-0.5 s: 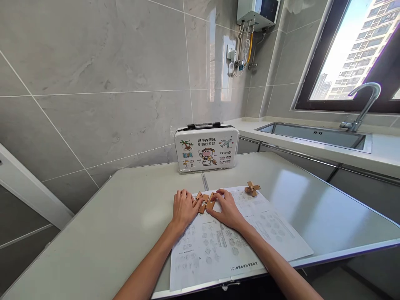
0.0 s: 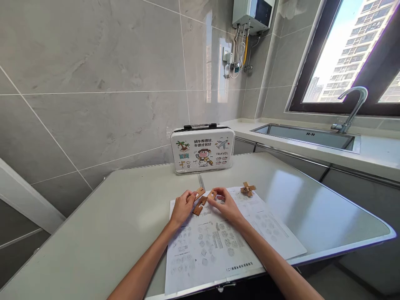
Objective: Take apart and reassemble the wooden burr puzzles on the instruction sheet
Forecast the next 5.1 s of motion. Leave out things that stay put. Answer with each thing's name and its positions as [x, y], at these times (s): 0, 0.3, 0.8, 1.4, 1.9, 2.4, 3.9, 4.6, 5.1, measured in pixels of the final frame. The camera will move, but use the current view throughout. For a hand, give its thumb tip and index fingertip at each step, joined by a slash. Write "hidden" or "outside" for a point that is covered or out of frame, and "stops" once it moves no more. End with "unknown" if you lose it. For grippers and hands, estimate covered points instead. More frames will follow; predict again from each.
flat slotted wooden puzzle piece: [199, 193] [204, 198] [205, 198] [205, 199] [206, 201] [206, 201] [207, 200] [211, 200] [210, 202]
flat slotted wooden puzzle piece: [212, 196] [213, 191] [213, 190] [211, 194] [208, 197] [208, 197] [211, 198] [208, 200] [205, 202]
left hand: [197, 192]/[195, 202] [204, 196]/[204, 203] [204, 196]/[204, 204] [204, 197]/[201, 205] [205, 198]/[201, 206] [204, 198]/[201, 206] [205, 197]/[204, 206] [206, 198]/[204, 205] [206, 199]/[206, 203]
right hand: [210, 200]/[214, 192] [219, 192]/[217, 188] [220, 195]/[213, 186] [215, 202]/[209, 188] [212, 209]/[207, 190] [212, 210]/[208, 190] [213, 210]/[210, 191] [210, 213]/[207, 193] [211, 214]/[208, 194]

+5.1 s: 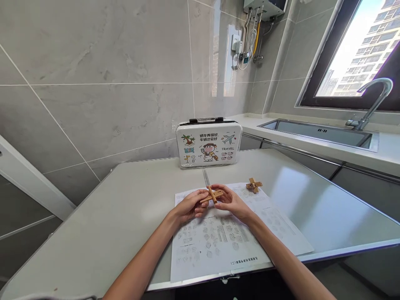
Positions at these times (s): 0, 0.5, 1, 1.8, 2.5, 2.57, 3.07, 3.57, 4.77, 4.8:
flat slotted wooden puzzle piece: [214, 196] [215, 197] [217, 194] [217, 195] [211, 188] [206, 184] [206, 183] [206, 182] [218, 203] [218, 203]
flat slotted wooden puzzle piece: [212, 195] [211, 197] [211, 196] [210, 197] [205, 191] [201, 188] [201, 186] [203, 185] [209, 200] [209, 200]
flat slotted wooden puzzle piece: hidden hidden hidden hidden [205, 201] [205, 201] [209, 204] [223, 187] [232, 215] [231, 215]
left hand: [210, 193]/[210, 196] [210, 193]/[209, 201] [210, 191]/[209, 201] [206, 192]/[207, 203] [203, 187]/[203, 197] [198, 184]/[200, 194] [200, 184]/[203, 190] [201, 185]/[202, 190] [211, 193]/[212, 197] [211, 193]/[212, 197]
right hand: [215, 207]/[212, 188] [213, 210]/[211, 188] [212, 210]/[211, 187] [211, 211]/[210, 188] [212, 208]/[213, 182] [211, 207]/[213, 183] [207, 213]/[206, 193] [217, 193]/[222, 182] [216, 193]/[212, 194] [216, 193]/[212, 193]

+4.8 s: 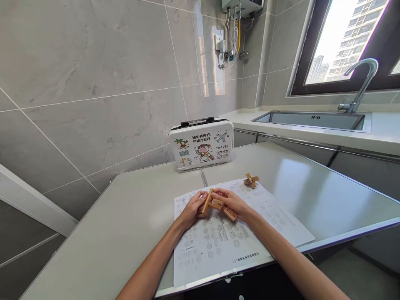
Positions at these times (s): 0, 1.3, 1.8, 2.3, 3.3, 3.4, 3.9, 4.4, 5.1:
flat slotted wooden puzzle piece: [216, 204] [218, 187] [213, 194] [210, 197] [205, 200] [205, 202] [200, 205] [197, 207] [213, 184]
flat slotted wooden puzzle piece: [206, 202] [204, 195] [205, 196] [204, 201] [199, 197] [199, 198] [199, 202] [200, 205] [212, 185]
flat slotted wooden puzzle piece: [229, 214] [209, 203] [207, 211] [206, 213] [202, 210] [202, 210] [203, 211] [201, 213] [212, 186]
left hand: [208, 194]/[210, 198] [203, 190]/[204, 197] [206, 193]/[209, 198] [206, 194]/[208, 201] [201, 192]/[207, 200] [202, 192]/[205, 200] [202, 192]/[206, 199] [203, 194]/[210, 200] [187, 186]/[187, 189]
right hand: [212, 194]/[209, 195] [219, 182]/[221, 191] [213, 191]/[207, 195] [212, 194]/[211, 201] [210, 198]/[208, 200] [209, 199]/[207, 201] [208, 202]/[206, 205] [206, 208]/[208, 211] [216, 189]/[217, 194]

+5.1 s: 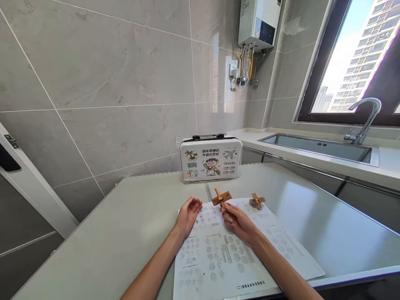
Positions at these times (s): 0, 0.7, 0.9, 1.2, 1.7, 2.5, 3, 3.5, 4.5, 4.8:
flat slotted wooden puzzle piece: [222, 198] [236, 197] [236, 198] [238, 198] [244, 197] stops
flat slotted wooden puzzle piece: [221, 199] [235, 198] [235, 198] [237, 199] [242, 197] stops
flat slotted wooden puzzle piece: [221, 200] [234, 197] [234, 198] [236, 196] [241, 194] [241, 194] [241, 193] [240, 193] [243, 197] [243, 197]
right hand: [224, 204]/[225, 210] [233, 198]/[236, 203] [233, 198]/[235, 201] [234, 198]/[236, 201] [240, 195]/[241, 199] [240, 194]/[238, 202] [242, 193]/[242, 205] [242, 192]/[243, 204] [261, 196]/[263, 194] [260, 196]/[260, 195]

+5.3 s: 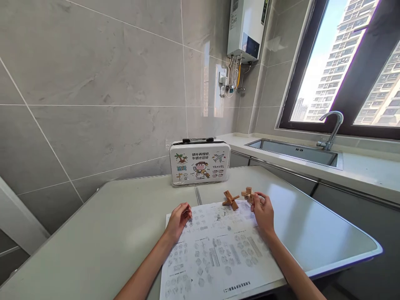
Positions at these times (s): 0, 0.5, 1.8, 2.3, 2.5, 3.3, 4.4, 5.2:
chunky wooden burr puzzle: [249, 196] [204, 207] [202, 218] [204, 212] [203, 211] [202, 218] [201, 215] [203, 219]
left hand: [189, 203]/[189, 210] [204, 216]/[201, 202] [205, 224]/[209, 212] [208, 223]/[207, 206] [208, 220]/[205, 205] [205, 226]/[208, 210] [207, 222]/[206, 206] [200, 229]/[208, 209]
right hand: [256, 194]/[255, 195] [211, 204]/[210, 205] [205, 227]/[202, 231] [202, 221]/[201, 215] [203, 219]/[202, 214] [205, 227]/[202, 231] [202, 223]/[199, 226] [209, 223]/[205, 231]

